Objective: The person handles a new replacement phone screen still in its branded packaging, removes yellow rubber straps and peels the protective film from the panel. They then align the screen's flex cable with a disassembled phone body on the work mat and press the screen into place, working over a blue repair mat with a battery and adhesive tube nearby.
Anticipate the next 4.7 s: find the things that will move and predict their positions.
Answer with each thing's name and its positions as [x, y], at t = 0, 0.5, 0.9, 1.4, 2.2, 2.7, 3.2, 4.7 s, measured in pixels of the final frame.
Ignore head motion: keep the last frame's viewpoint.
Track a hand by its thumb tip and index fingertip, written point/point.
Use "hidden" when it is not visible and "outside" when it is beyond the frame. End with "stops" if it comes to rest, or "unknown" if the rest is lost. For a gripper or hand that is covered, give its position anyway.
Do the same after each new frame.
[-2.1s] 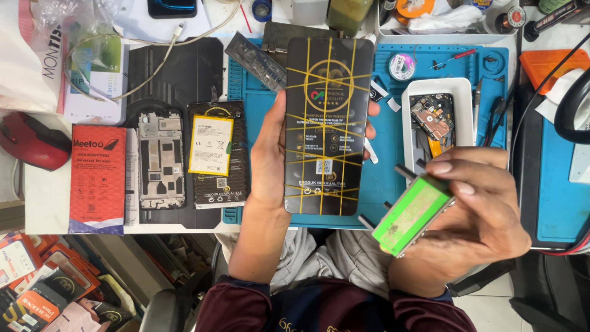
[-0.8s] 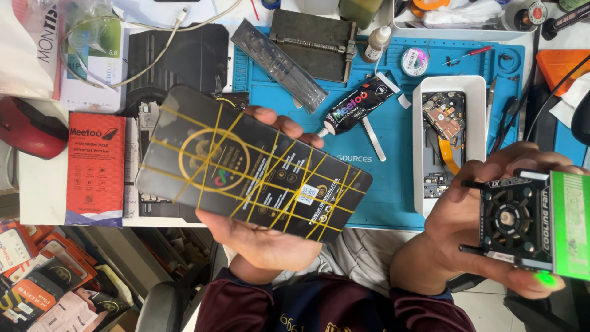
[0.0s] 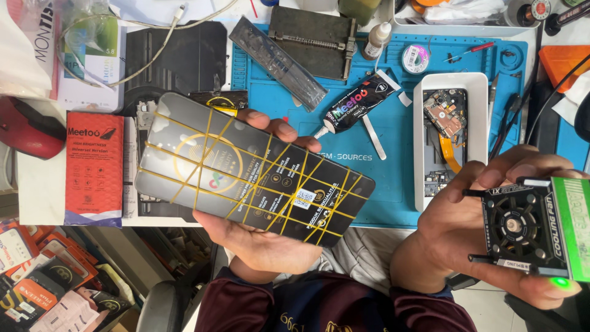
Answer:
black phone screen assembly with gold logo: [254, 170] [264, 156] [268, 153] [275, 149] [280, 146] [279, 153] [345, 152] [426, 169]
black and green cooling fan: [535, 228] [533, 228] [528, 227] [522, 233] [513, 238] [510, 238] [487, 246] [489, 257]
left hand: [184, 214]/[235, 127] [193, 182]/[244, 118] [197, 174]/[246, 115] [202, 158]/[260, 110] [206, 165]/[269, 107] [207, 182]/[282, 121] [281, 174]/[368, 106] [366, 199]/[394, 113]
right hand: [565, 313]/[537, 181] [559, 313]/[536, 183] [557, 312]/[531, 179] [545, 319]/[523, 190] [512, 311]/[528, 194] [504, 306]/[525, 190] [460, 291]/[534, 206] [466, 292]/[544, 217]

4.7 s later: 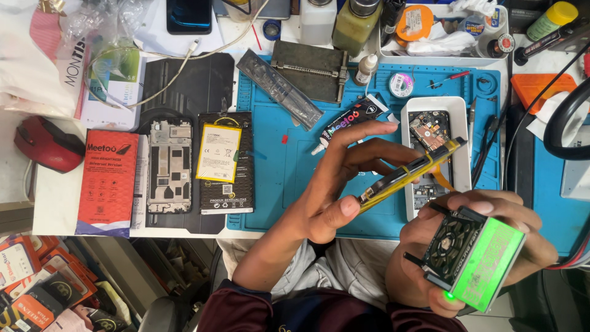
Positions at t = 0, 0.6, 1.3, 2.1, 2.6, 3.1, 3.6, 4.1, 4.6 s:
black phone screen assembly with gold logo: [407, 175] [416, 157] [200, 115] [315, 139] [367, 182] [364, 201] [327, 168] [289, 157] [262, 163]
black and green cooling fan: [468, 255] [488, 210] [347, 165] [528, 171] [494, 172] stops
yellow rubber band: hidden hidden hidden hidden hidden hidden [332, 227] [344, 229] [351, 205]
left hand: [355, 201]/[380, 129] [387, 187]/[389, 121] [150, 132]/[198, 84] [279, 119]/[338, 108] [330, 154]/[393, 158] [331, 189]/[367, 163] [281, 150]/[350, 148] [237, 158]/[302, 132] [207, 184]/[251, 134]
right hand: [449, 287]/[516, 219] [464, 248]/[517, 183] [341, 194]/[347, 147] [520, 196]/[527, 146] [492, 193]/[490, 145] [399, 194]/[410, 191] [363, 227]/[365, 217] [376, 223]/[372, 221] [359, 207]/[358, 206]

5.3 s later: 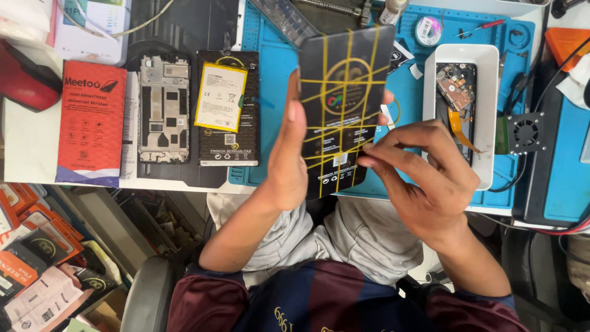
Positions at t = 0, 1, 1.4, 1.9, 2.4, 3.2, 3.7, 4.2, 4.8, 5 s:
black phone screen assembly with gold logo: [341, 113] [258, 100] [299, 109] [343, 151] [357, 177] [301, 121] [327, 135] [345, 167] [338, 186] [330, 172]
yellow rubber band: hidden hidden hidden [344, 132] [375, 149] [232, 66] stops
yellow rubber band: hidden hidden hidden hidden hidden [303, 130] [326, 143] [372, 145] [365, 73] [365, 73]
yellow rubber band: [336, 154] [345, 141] hidden hidden hidden hidden hidden hidden hidden hidden
left hand: [287, 105]/[343, 80] [204, 123]/[258, 67] [235, 99]/[324, 82] [301, 141]/[338, 91] [335, 162]/[375, 136] [251, 100]/[320, 89] [288, 123]/[323, 88] [323, 153]/[356, 136] [329, 162]/[364, 153] [310, 145]/[353, 145]
right hand: [362, 157]/[371, 144] [365, 161]/[361, 161] [378, 133]/[380, 126] [372, 127]/[382, 124] [403, 121]/[407, 118] [338, 159]/[345, 143] [356, 139]/[358, 134] [423, 113]/[426, 119] [413, 119]/[417, 110] [397, 120]/[397, 107]

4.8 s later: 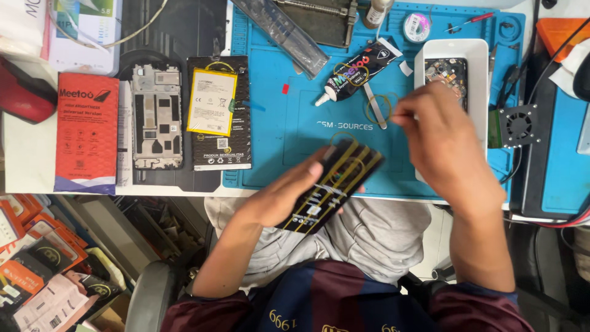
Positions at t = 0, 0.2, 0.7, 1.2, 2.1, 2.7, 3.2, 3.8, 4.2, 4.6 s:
black phone screen assembly with gold logo: [330, 186] [322, 173] [347, 174] [370, 179] [367, 194] [308, 170] [266, 110] [365, 132] [364, 144] [333, 126]
left hand: [319, 163]/[356, 153] [299, 147]/[345, 145] [346, 203]/[334, 128] [386, 224]/[338, 138] [375, 237]/[356, 156] [263, 185]/[332, 131] [213, 113]/[287, 83] [389, 178]/[323, 106] [389, 201]/[319, 114] [360, 175]/[302, 104]
right hand: [403, 116]/[405, 108] [386, 118]/[385, 106] [387, 152]/[390, 149] [390, 169]/[402, 146] [400, 172]/[407, 157] [367, 149]/[369, 146] [339, 156]/[343, 141] [328, 166]/[328, 139] [324, 187]/[317, 156] [321, 181]/[314, 156]

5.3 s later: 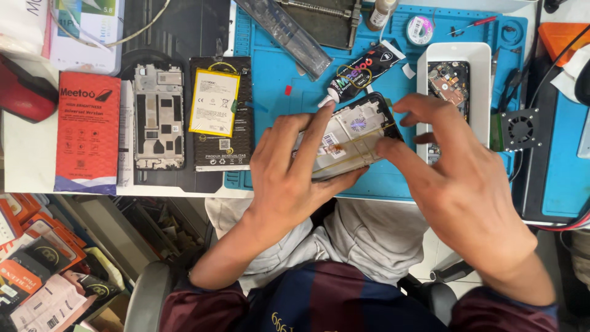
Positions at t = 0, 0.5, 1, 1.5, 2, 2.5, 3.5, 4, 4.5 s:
black phone screen assembly with gold logo: [346, 138] [341, 112] [304, 85] [364, 102] [348, 99] [437, 101] [351, 115] [356, 109] [368, 117]
yellow rubber band: [355, 159] [365, 175] hidden hidden hidden hidden hidden hidden hidden
yellow rubber band: [360, 136] [337, 108] [308, 85] [366, 106] [371, 117] [438, 102] hidden hidden hidden
left hand: [359, 167]/[326, 107] [367, 189]/[321, 89] [259, 71]/[342, 54] [307, 78]/[419, 68] [376, 190]/[363, 56] [450, 184]/[359, 76] [315, 104]/[384, 101] [293, 77]/[389, 83] [303, 96]/[404, 102]
right hand: [405, 159]/[380, 137] [381, 158]/[383, 160] [378, 169]/[376, 168] [385, 208]/[417, 195] [383, 184]/[391, 175] [367, 194]/[399, 142] [477, 100]/[469, 107] [357, 210]/[389, 201] [361, 229]/[384, 232]

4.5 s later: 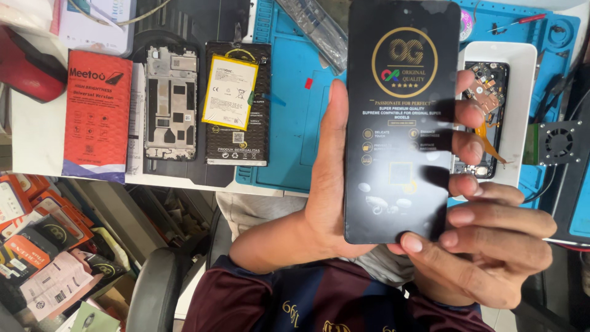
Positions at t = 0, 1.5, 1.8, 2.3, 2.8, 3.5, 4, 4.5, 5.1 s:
black phone screen assembly with gold logo: [400, 122] [416, 156] [423, 210] [423, 205] [425, 200] [432, 204] [432, 197] [430, 194] [418, 182]
left hand: [329, 93]/[444, 109] [325, 177]/[493, 161] [330, 218]/[457, 210] [354, 241]/[430, 98] [408, 224]/[398, 198] [420, 228]/[412, 208] [413, 215]/[406, 195] [399, 205]/[394, 183] [404, 184]/[394, 167]
right hand: [380, 241]/[406, 248] [390, 271]/[434, 264] [510, 242]/[556, 176] [498, 238]/[493, 199] [481, 235]/[474, 207] [491, 230]/[480, 204] [489, 213]/[478, 195] [481, 217]/[465, 195] [457, 197]/[450, 183]

